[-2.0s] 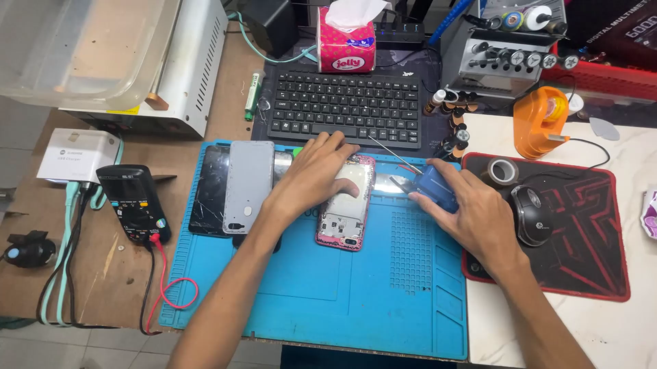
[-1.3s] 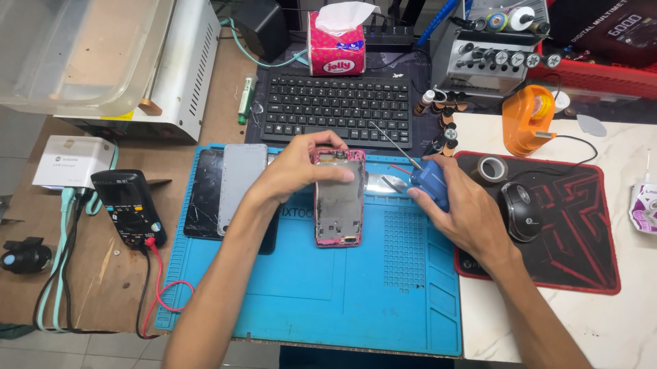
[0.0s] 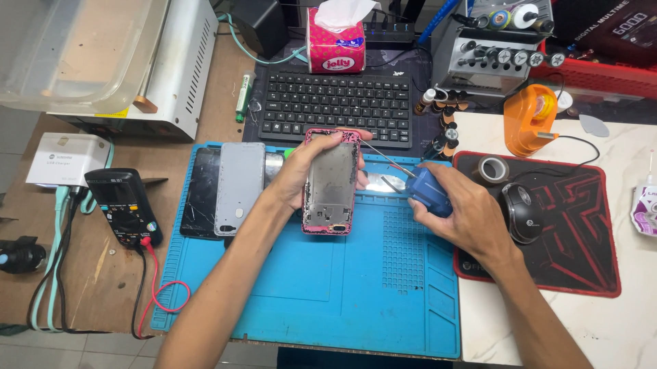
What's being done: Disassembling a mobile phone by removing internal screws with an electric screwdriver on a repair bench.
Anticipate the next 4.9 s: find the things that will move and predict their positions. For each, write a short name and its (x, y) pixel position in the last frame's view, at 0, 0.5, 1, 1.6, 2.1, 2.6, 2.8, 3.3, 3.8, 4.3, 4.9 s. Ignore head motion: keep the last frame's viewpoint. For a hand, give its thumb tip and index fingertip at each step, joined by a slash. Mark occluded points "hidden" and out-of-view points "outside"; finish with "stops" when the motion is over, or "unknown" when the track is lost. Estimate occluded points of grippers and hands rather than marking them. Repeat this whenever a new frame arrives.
left hand: (342, 136)/(371, 133) (344, 138)/(373, 137) (345, 139)/(374, 139) (346, 139)/(374, 140) (346, 140)/(374, 140) (347, 143)/(374, 140) (346, 142)/(373, 141) (344, 149)/(365, 141) (356, 162)/(376, 139) stops

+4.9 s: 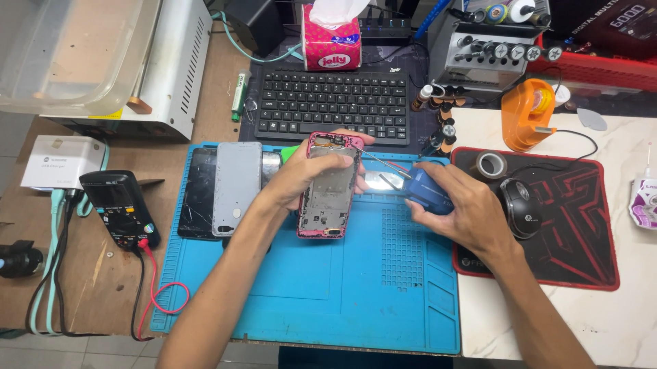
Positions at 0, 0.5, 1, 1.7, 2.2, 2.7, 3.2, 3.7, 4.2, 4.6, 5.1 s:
pink phone frame: (328, 187) (331, 188) (330, 188) (330, 187) (330, 190) (332, 195) (341, 132) (328, 135) (318, 129) (318, 127) (308, 125)
blue electric screwdriver: (428, 192) (430, 191) (430, 191) (426, 194) (430, 191) (437, 186) (458, 178) (423, 198) stops
left hand: (353, 163)/(373, 140) (355, 167)/(377, 143) (355, 168)/(375, 143) (355, 168)/(376, 144) (356, 173)/(377, 151) (355, 172)/(353, 162) (315, 135)/(317, 128) (336, 140)/(341, 123) (283, 107)/(339, 112) (285, 105)/(344, 112) (269, 102)/(333, 108)
right hand: (407, 203)/(414, 167) (408, 199)/(417, 164) (409, 200)/(416, 164) (405, 204)/(413, 170) (408, 201)/(417, 166) (414, 194)/(427, 156) (430, 180)/(458, 142) (400, 212)/(408, 171) (402, 216)/(403, 180) stops

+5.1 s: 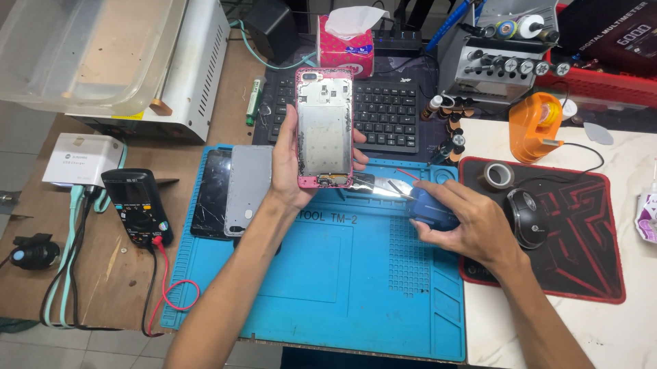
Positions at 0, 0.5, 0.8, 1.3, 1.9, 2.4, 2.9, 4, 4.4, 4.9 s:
pink phone frame: (324, 129) (330, 131) (330, 131) (325, 130) (323, 130) (322, 129) (318, 126) (315, 118) (301, 107) (301, 108)
blue electric screwdriver: (432, 209) (436, 208) (434, 211) (434, 211) (434, 211) (433, 210) (433, 210) (436, 193) (419, 179) (428, 186)
left hand: (289, 106)/(349, 114) (295, 109)/(355, 118) (295, 109)/(355, 120) (291, 108)/(348, 115) (288, 109)/(348, 115) (284, 112)/(345, 115) (279, 110)/(343, 114) (346, 123)/(332, 108) (324, 111)/(313, 95) (328, 115)/(316, 98)
right hand: (413, 223)/(416, 188) (415, 220)/(419, 185) (415, 225)/(417, 191) (414, 225)/(417, 190) (414, 225)/(417, 191) (413, 224)/(416, 189) (411, 221)/(415, 186) (415, 202)/(430, 163) (399, 188)/(410, 148) (406, 195)/(419, 159)

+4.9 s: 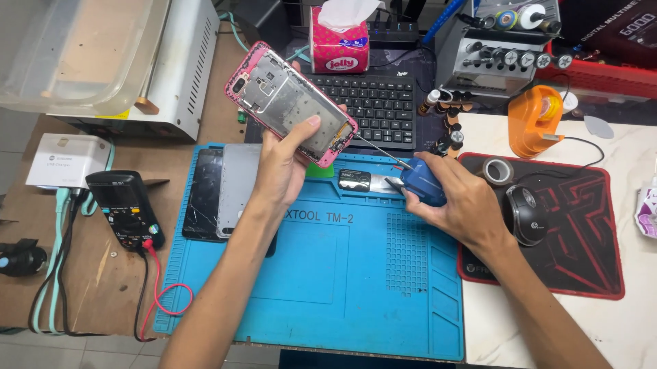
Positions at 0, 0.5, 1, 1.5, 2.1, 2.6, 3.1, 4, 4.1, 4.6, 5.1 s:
pink phone frame: (292, 106) (299, 108) (309, 121) (362, 179) (367, 187) (365, 183) (360, 176) (391, 205) (394, 216) (402, 220) (402, 220)
blue electric screwdriver: (425, 183) (426, 185) (421, 193) (420, 208) (418, 214) (418, 212) (418, 216) (426, 218) (428, 222) (426, 215) (424, 211)
left hand: (320, 112)/(308, 95) (325, 111)/(309, 95) (333, 121)/(328, 106) (354, 153)/(383, 180) (359, 156)/(385, 188) (356, 153)/(386, 184) (351, 148)/(383, 174) (382, 190)/(379, 143) (369, 176)/(370, 138) (360, 186)/(355, 181) (358, 191)/(354, 184)
right hand: (403, 193)/(415, 156) (404, 193)/(416, 158) (400, 205)/(408, 167) (404, 220)/(401, 186) (405, 230)/(401, 196) (403, 228)/(398, 193) (403, 231)/(399, 195) (420, 204)/(391, 189) (412, 210)/(387, 200) (401, 232)/(397, 198) (396, 239)/(403, 193)

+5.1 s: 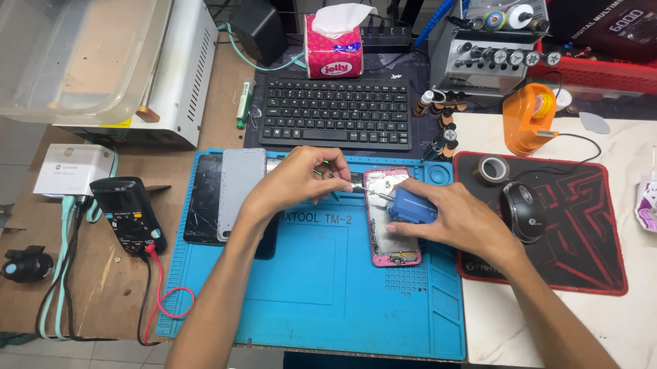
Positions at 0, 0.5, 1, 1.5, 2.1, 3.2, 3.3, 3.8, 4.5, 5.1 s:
blue electric screwdriver: (416, 209) (444, 186) (452, 184) (456, 183) (529, 154) (441, 181) (441, 181) (448, 180) (454, 182) (502, 166)
left hand: (350, 191)/(346, 184) (362, 171)/(354, 171) (366, 186)/(353, 186) (368, 192)/(356, 191) (326, 152)/(321, 152) (355, 176)/(355, 174) (356, 178)/(354, 177) (361, 185)/(349, 186) (361, 199)/(347, 198) (311, 190)/(300, 191)
right hand: (389, 237)/(396, 192) (432, 206)/(435, 162) (443, 199)/(446, 159) (446, 190)/(449, 157) (500, 162)/(529, 130) (427, 198)/(433, 159) (429, 198)/(434, 161) (438, 187)/(445, 157) (438, 187)/(447, 159) (474, 173)/(499, 145)

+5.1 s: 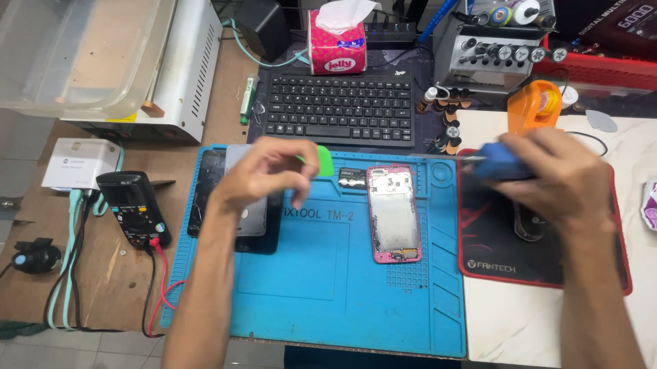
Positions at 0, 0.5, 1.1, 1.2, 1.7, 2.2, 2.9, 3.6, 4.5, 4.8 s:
pink phone frame: (394, 213) (394, 213) (394, 213) (394, 213) (394, 213) (394, 213) (394, 213) (393, 210) (311, 113) (306, 111)
blue electric screwdriver: (505, 163) (470, 167) (452, 174) (453, 175) (527, 158) (444, 175) (441, 195) (436, 193) (423, 187) (424, 189)
left hand: (313, 184)/(302, 185) (382, 176)/(370, 155) (372, 171)/(359, 170) (370, 174)/(356, 174) (327, 149)/(316, 148) (355, 160)/(356, 158) (361, 172)/(354, 179) (400, 213)/(381, 202) (330, 131)/(320, 92) (331, 135)/(315, 94)
right hand: (477, 170)/(503, 141) (448, 176)/(468, 150) (435, 188)/(445, 151) (436, 186)/(446, 152) (490, 168)/(527, 138) (413, 186)/(433, 160) (411, 191)/(411, 180) (406, 191)/(415, 178) (405, 197)/(413, 163) (404, 202)/(414, 165)

